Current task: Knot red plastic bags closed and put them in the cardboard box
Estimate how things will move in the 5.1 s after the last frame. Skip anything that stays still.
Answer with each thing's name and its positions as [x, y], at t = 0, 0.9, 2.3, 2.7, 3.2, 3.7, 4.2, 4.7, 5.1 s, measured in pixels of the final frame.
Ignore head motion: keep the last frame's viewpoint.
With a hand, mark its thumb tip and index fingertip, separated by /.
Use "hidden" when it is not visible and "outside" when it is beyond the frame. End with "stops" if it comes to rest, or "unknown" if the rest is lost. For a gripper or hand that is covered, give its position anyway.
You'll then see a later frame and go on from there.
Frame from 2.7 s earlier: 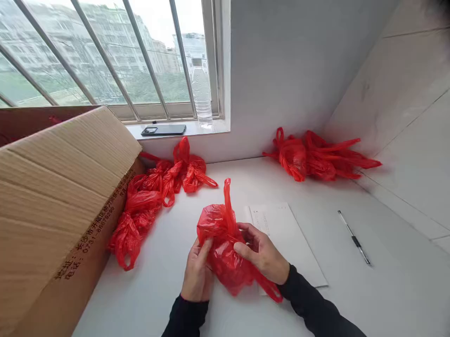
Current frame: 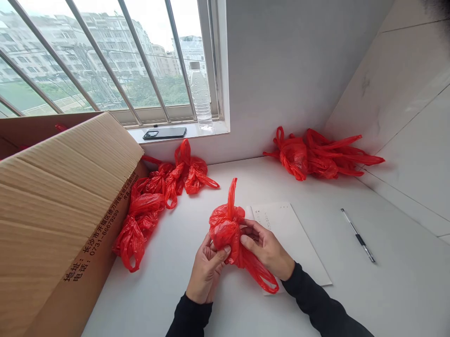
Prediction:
red plastic bag: [230, 236] [227, 232] [240, 228] [244, 228] [240, 231] [252, 245] [165, 203] [175, 196] [165, 214]
left hand: [233, 247]/[228, 229] [230, 246]/[223, 222] [229, 245]/[217, 221] [222, 249]/[220, 222] [197, 242]/[198, 239] [239, 242]/[241, 238] [163, 210]/[151, 199] [175, 216]/[171, 199] [190, 205]/[185, 194]
right hand: [243, 236]/[237, 223] [243, 239]/[237, 226] [268, 212]/[264, 213] [272, 208]/[269, 209] [279, 209]/[274, 214] [275, 218]/[268, 218] [269, 219]/[264, 214] [256, 227]/[252, 222] [258, 218]/[252, 218]

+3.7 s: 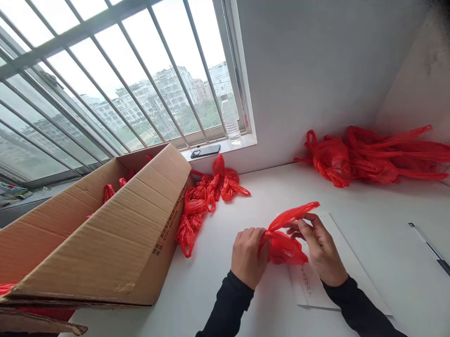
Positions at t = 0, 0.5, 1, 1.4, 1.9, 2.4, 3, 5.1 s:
red plastic bag: [281, 245] [208, 204] [215, 198] [210, 213] stops
red plastic bag: [330, 159] [330, 159] [330, 159] [330, 159] [319, 150] [298, 183] [258, 245] [258, 247]
left hand: [267, 240]/[271, 238] [207, 209]/[199, 200] [216, 214]/[212, 201] [227, 206]/[222, 197] [242, 228]/[247, 220] [243, 227]/[258, 224] [259, 237]/[264, 231] [251, 233]/[253, 228]
right hand: [302, 221]/[296, 221] [296, 222]/[292, 217] [285, 229]/[281, 225] [287, 221]/[282, 221] [315, 171]/[310, 165] unknown

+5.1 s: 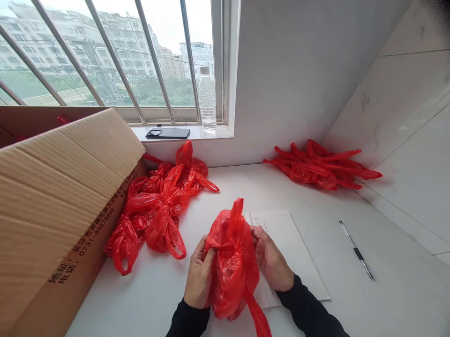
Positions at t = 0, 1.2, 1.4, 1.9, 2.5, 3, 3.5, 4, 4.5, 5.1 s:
red plastic bag: [233, 262] [233, 253] [229, 251] [232, 253] [239, 249] [249, 240] [239, 232] stops
left hand: [220, 242]/[222, 234] [225, 246]/[224, 232] [223, 247]/[220, 231] [227, 248]/[225, 231] [227, 247]/[229, 233] [244, 266]/[243, 235] [232, 251]/[224, 225] [233, 252]/[227, 226] [231, 247]/[231, 230] [239, 257]/[236, 233]

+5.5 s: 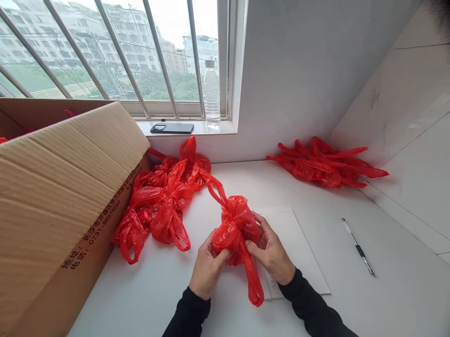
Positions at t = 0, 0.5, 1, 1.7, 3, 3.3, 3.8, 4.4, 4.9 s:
red plastic bag: [236, 229] [231, 230] [234, 238] [228, 243] [197, 196] [201, 192] [197, 201] stops
red plastic bag: [305, 168] [305, 168] [305, 168] [305, 168] [305, 168] [305, 168] [305, 168] [305, 168] [292, 170]
left hand: [233, 246]/[233, 236] [233, 244]/[227, 226] [214, 232]/[224, 225] [215, 236]/[206, 216] [201, 194]/[185, 176] [208, 209]/[203, 195] [220, 203]/[215, 192] [225, 233]/[225, 222] [218, 240]/[226, 235]
right hand: [246, 239]/[248, 214] [243, 240]/[243, 217] [250, 240]/[242, 230] [243, 239]/[237, 235] [241, 247]/[235, 232] [242, 243]/[235, 235] [247, 232]/[239, 226] [302, 177]/[304, 173] [303, 174]/[296, 171]

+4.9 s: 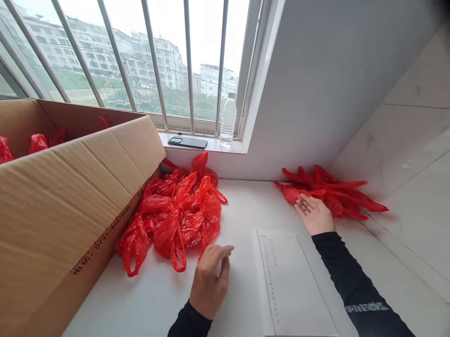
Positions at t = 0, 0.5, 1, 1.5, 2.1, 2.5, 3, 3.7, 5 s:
red plastic bag: [301, 194] [244, 272] [248, 284] [250, 279] [252, 276] [256, 267] [252, 266] [251, 264] [253, 256]
left hand: [228, 256]/[236, 251] [225, 246]/[240, 248] [243, 259]/[244, 242] [235, 246]/[246, 251] [246, 257]/[247, 246] [249, 264]/[249, 245] [249, 261]/[251, 260] [246, 260]/[246, 253] [246, 269]/[245, 250]
right hand: [312, 198]/[305, 195] [267, 289]/[262, 295] [265, 248]/[255, 245] [270, 245]/[260, 243] [268, 248]/[263, 238] [268, 250]/[263, 241] [264, 253]/[259, 238] [267, 249]/[258, 240] [268, 249]/[262, 243]

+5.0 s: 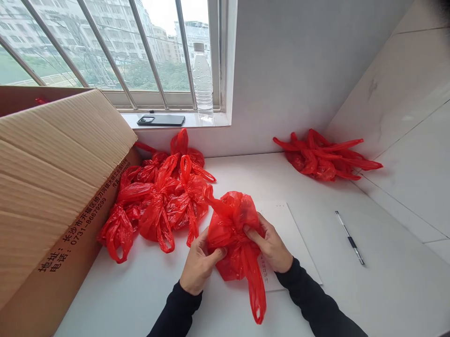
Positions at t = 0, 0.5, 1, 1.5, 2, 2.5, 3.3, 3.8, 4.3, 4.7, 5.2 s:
red plastic bag: [234, 234] [234, 234] [232, 235] [239, 231] [237, 233] [235, 238] [233, 245] [231, 255] [233, 253] [233, 245] [225, 235]
left hand: [228, 246]/[227, 229] [232, 248]/[229, 228] [228, 242]/[226, 226] [226, 246]/[224, 215] [225, 239]/[227, 232] [229, 246]/[228, 226] [226, 241]/[223, 225] [224, 239]/[223, 225] [223, 236]/[223, 225] [221, 235]/[217, 216] [215, 234]/[210, 220]
right hand: [247, 226]/[242, 221] [247, 226]/[242, 224] [245, 228]/[240, 224] [252, 221]/[247, 216] [249, 224]/[245, 220] [247, 229]/[242, 221] [245, 232]/[241, 233] [237, 240]/[236, 239] [238, 238]/[235, 231] [249, 226]/[241, 218] [246, 234]/[240, 215]

